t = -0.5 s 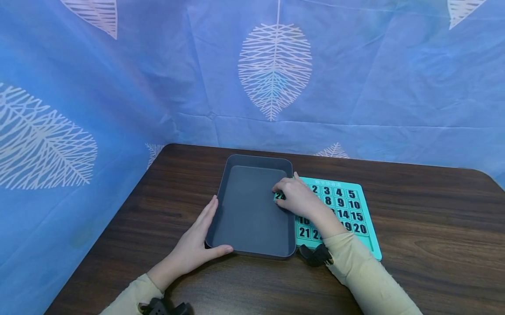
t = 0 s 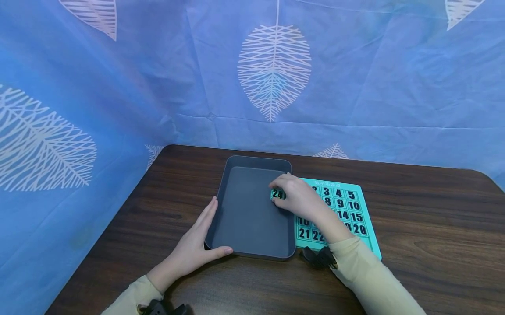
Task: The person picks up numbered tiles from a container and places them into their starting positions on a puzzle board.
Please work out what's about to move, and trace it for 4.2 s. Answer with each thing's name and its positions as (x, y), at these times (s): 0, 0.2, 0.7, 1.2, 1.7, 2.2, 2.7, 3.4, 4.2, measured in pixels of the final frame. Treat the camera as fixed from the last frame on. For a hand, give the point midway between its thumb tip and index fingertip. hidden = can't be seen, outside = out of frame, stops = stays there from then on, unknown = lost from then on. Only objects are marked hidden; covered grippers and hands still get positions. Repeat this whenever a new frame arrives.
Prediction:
turquoise number 24 tile: (277, 194) (279, 197) (317, 215) (346, 233) (349, 238) (350, 239) (348, 239) (348, 238) hidden
right hand: (277, 194) (278, 196) (315, 216) (341, 237) (345, 240) (346, 242) (345, 241) (338, 240) (336, 238)

